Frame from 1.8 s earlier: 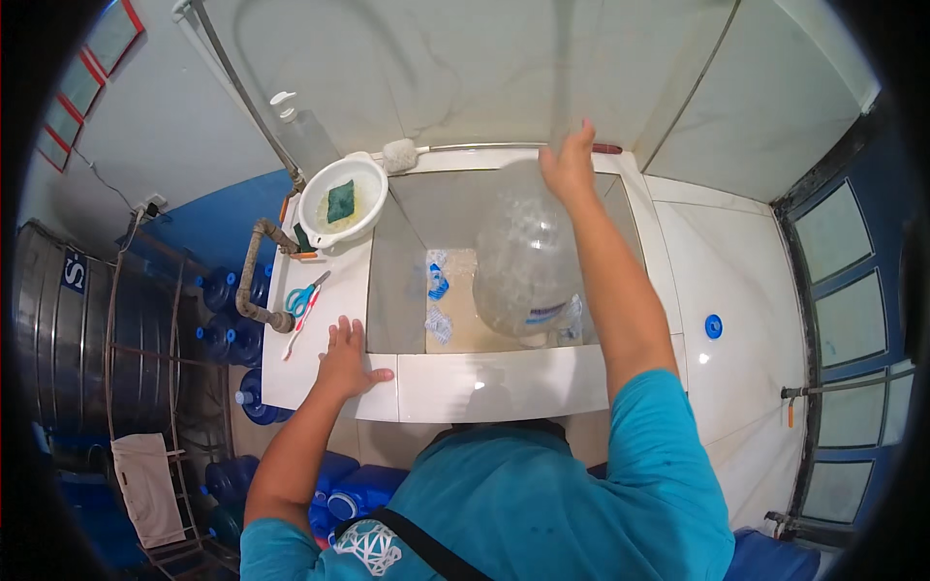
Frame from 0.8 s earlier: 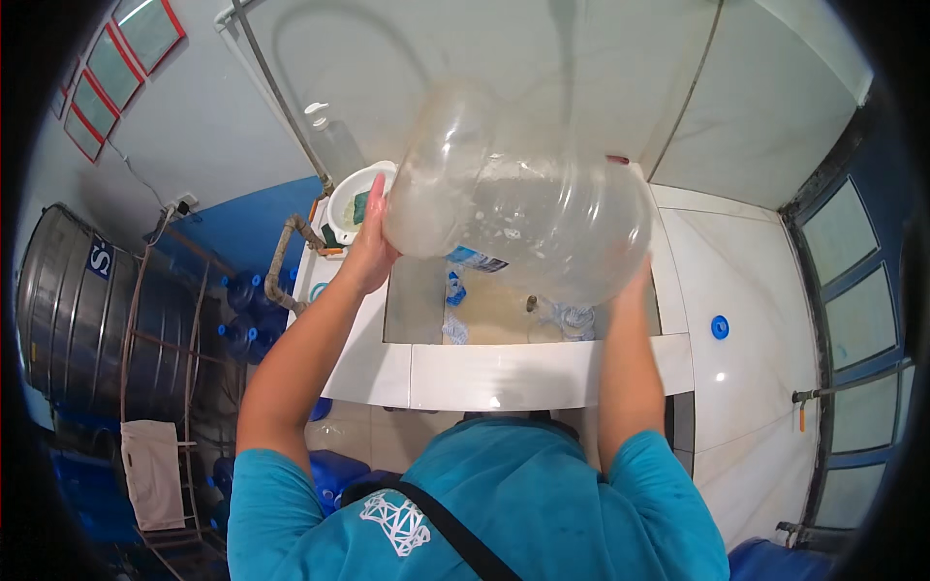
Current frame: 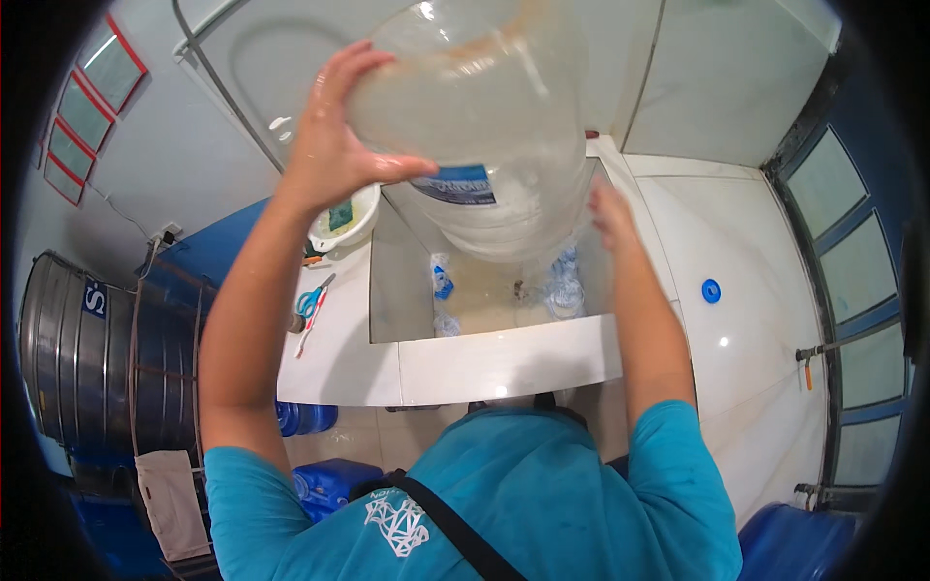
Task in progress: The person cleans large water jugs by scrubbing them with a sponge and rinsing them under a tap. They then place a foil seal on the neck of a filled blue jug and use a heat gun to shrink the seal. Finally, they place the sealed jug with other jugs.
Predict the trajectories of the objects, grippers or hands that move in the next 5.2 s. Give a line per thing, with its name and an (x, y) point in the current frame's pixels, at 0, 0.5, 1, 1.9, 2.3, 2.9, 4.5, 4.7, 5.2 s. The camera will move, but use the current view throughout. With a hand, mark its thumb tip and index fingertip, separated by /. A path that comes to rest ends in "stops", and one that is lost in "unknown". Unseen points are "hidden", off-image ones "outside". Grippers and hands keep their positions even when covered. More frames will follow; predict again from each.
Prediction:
clear plastic water jug: (477, 131) (532, 221) (531, 241) (516, 231) (538, 236) (568, 249) stops
left hand: (425, 163)/(391, 57) (507, 270)/(512, 201) (466, 274)/(437, 221) (492, 271)/(506, 232) (499, 256)/(517, 215) (646, 448)/(681, 414) (699, 491)/(722, 473) (692, 497)/(724, 475) (645, 359)/(654, 334)
right hand: (593, 177)/(592, 187) (579, 187)/(607, 194) (580, 220)/(612, 214) (531, 278)/(555, 258) (541, 557)/(557, 558) outside unknown

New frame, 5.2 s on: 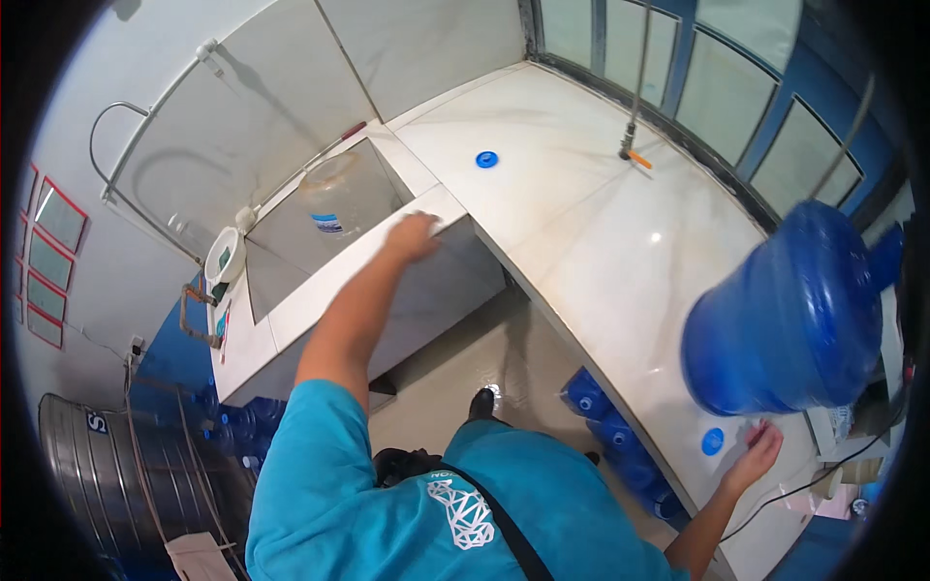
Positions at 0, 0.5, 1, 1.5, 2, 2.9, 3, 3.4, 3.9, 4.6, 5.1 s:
clear plastic water jug: (341, 199) (323, 196) (306, 230) (339, 234) stops
grey cloth: hidden hidden hidden hidden hidden hidden hidden hidden hidden (876, 299) (888, 331)
left hand: (438, 241)/(438, 220) (349, 216)/(328, 202) (312, 261)/(295, 246) (322, 280)/(305, 271) (385, 400)/(363, 381) (399, 391)/(381, 378) (406, 382)/(389, 369) (420, 387)/(407, 374) (417, 407)/(405, 396) (765, 202)/(767, 165) (600, 274)/(598, 241)
right hand: (767, 429)/(762, 423) (639, 390)/(643, 389) (637, 425)/(642, 423) (822, 465)/(826, 453) (806, 306)/(780, 292) unknown

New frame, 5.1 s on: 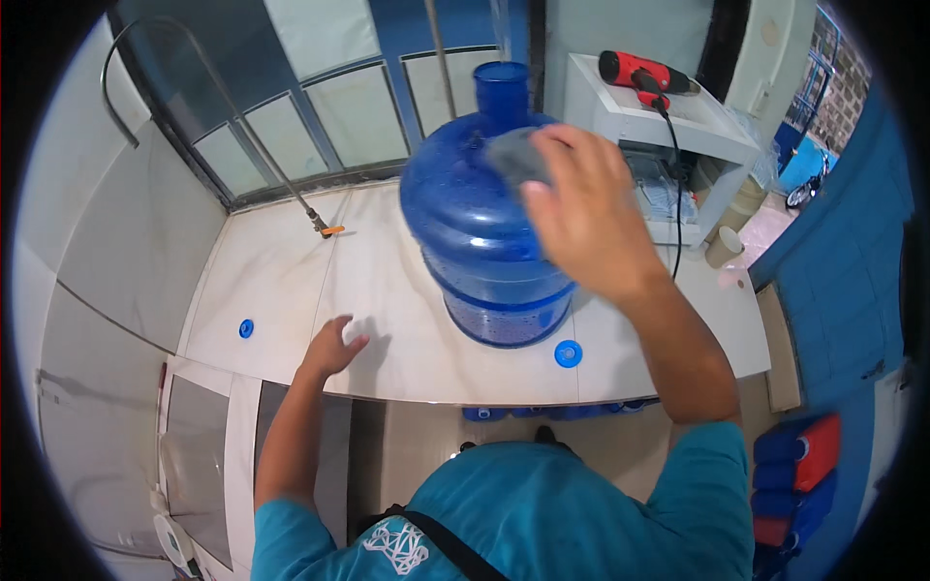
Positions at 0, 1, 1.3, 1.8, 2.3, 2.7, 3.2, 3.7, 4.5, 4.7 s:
grey cloth: (516, 157) (487, 331) (447, 291) (470, 323) (516, 291) (583, 290) (607, 225) (489, 211) (565, 285) (554, 155)
left hand: (366, 339)/(348, 317) (377, 362)/(338, 337) (372, 368)/(334, 340) (371, 366)/(336, 336) (363, 369)/(328, 342) (361, 371)/(328, 345) (365, 366)/(332, 339) (369, 368)/(335, 341) (370, 367)/(335, 342) (363, 375)/(326, 351)
right hand: (535, 196)/(527, 144) (484, 353)/(470, 334) (461, 316)/(446, 299) (470, 346)/(460, 326) (509, 305)/(506, 296) (573, 296)/(595, 272) (609, 161)/(587, 152) (408, 226)/(405, 187) (558, 306)/(559, 297) (572, 174)/(564, 129)

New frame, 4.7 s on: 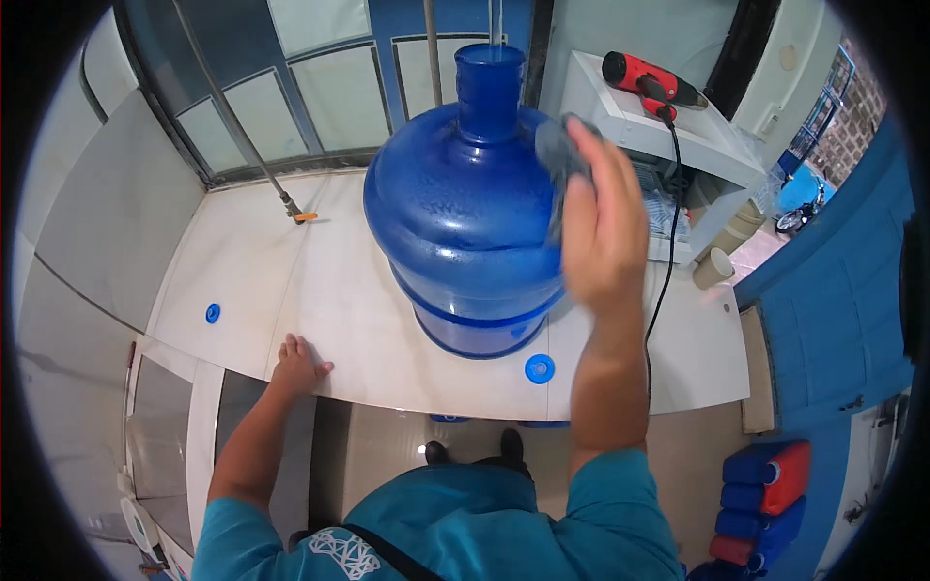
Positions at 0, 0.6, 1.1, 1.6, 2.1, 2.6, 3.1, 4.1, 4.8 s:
grey cloth: (561, 163) (451, 179) (438, 103) (425, 344) (628, 302) (561, 98) (413, 201) (505, 277) (828, 405)
left hand: (331, 367)/(296, 338) (424, 375)/(365, 255) (452, 97)/(464, 114) (424, 333)/(421, 334) (501, 386)/(509, 347) (424, 391)/(431, 364) (382, 377)/(394, 363) (340, 382)/(354, 371) (398, 379)/(409, 370)
right hand: (576, 183)/(574, 130) (443, 246)/(427, 176) (637, 320)/(637, 294) (585, 409)/(580, 398) (621, 350)/(638, 276) (563, 101)/(551, 107) (376, 239)/(368, 203) (479, 317)/(497, 275) (844, 389)/(856, 380)

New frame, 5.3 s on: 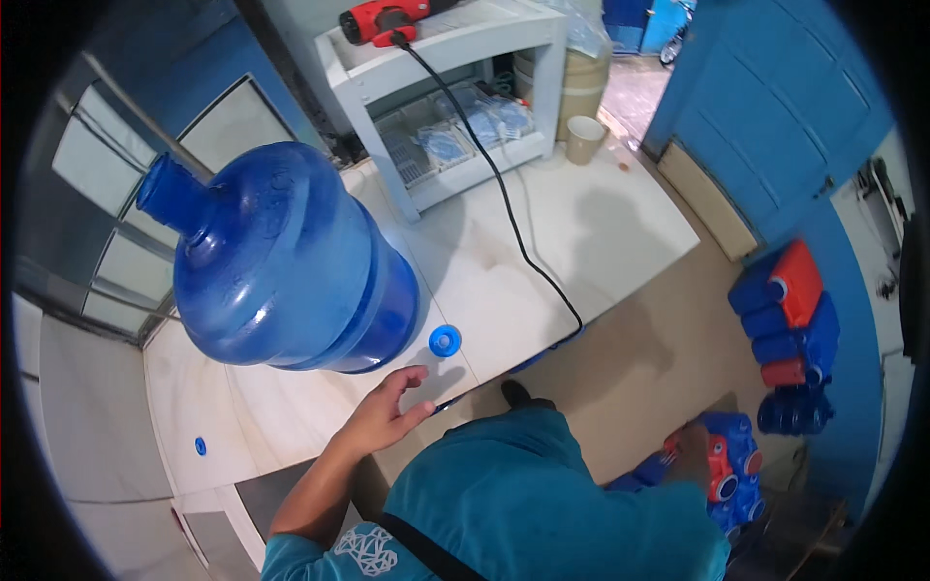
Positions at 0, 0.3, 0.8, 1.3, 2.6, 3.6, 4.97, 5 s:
grey cloth: (732, 232) (717, 237) (457, 18) (463, 11) stops
blue jug cap: (445, 341) (449, 340) (415, 380) (288, 508) (111, 440) (156, 178) (136, 199) (136, 199)
left hand: (433, 407)/(424, 371) (462, 362)/(464, 324) (424, 395)/(420, 361) (280, 506)/(272, 492) (124, 439)/(110, 414) (199, 208)/(174, 176) (356, 294)/(311, 269) (360, 308)/(311, 286)
right hand: (678, 436)/(682, 428) (708, 244)/(718, 224) (443, 37)/(448, 6) (334, 164)/(329, 171) (308, 157)/(308, 160) (463, 99)/(464, 95) (411, 246)/(385, 224) (397, 255)/(377, 229)

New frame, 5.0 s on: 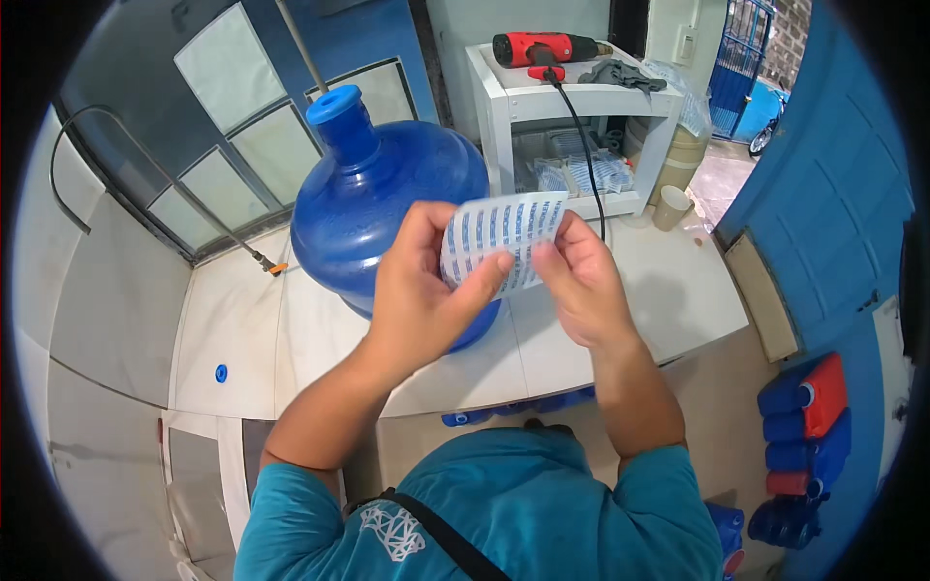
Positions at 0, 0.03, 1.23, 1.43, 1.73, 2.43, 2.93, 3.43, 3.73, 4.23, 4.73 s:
red and black heat gun: (542, 49) (542, 49) (542, 49) (542, 49) (544, 46) outside (633, 24) (592, 41) (583, 42) (587, 120) (581, 133)
printed plastic shrink seal: (501, 243) (495, 245) (346, 84) (329, 106) (325, 89) (329, 113) (337, 108) (350, 104) (348, 113) (348, 121) (343, 121)
left hand: (503, 257)/(471, 225) (500, 270)/(466, 239) (314, 91)/(332, 89) (307, 117)/(324, 117) (358, 64)/(332, 91) (425, 110)/(290, 116) (375, 118)/(301, 86) (382, 119)/(353, 113) (385, 141)/(331, 111) (388, 163)/(327, 106) (355, 149)/(321, 101)
right hand: (557, 235)/(531, 216) (544, 238)/(522, 218) (357, 70)/(368, 89) (359, 91)/(371, 100) (524, 43)/(552, 49) outside (695, 184)/(654, 86) (649, 191)/(622, 87) (638, 185)/(612, 85) (633, 232)/(597, 152) (615, 232)/(583, 170)

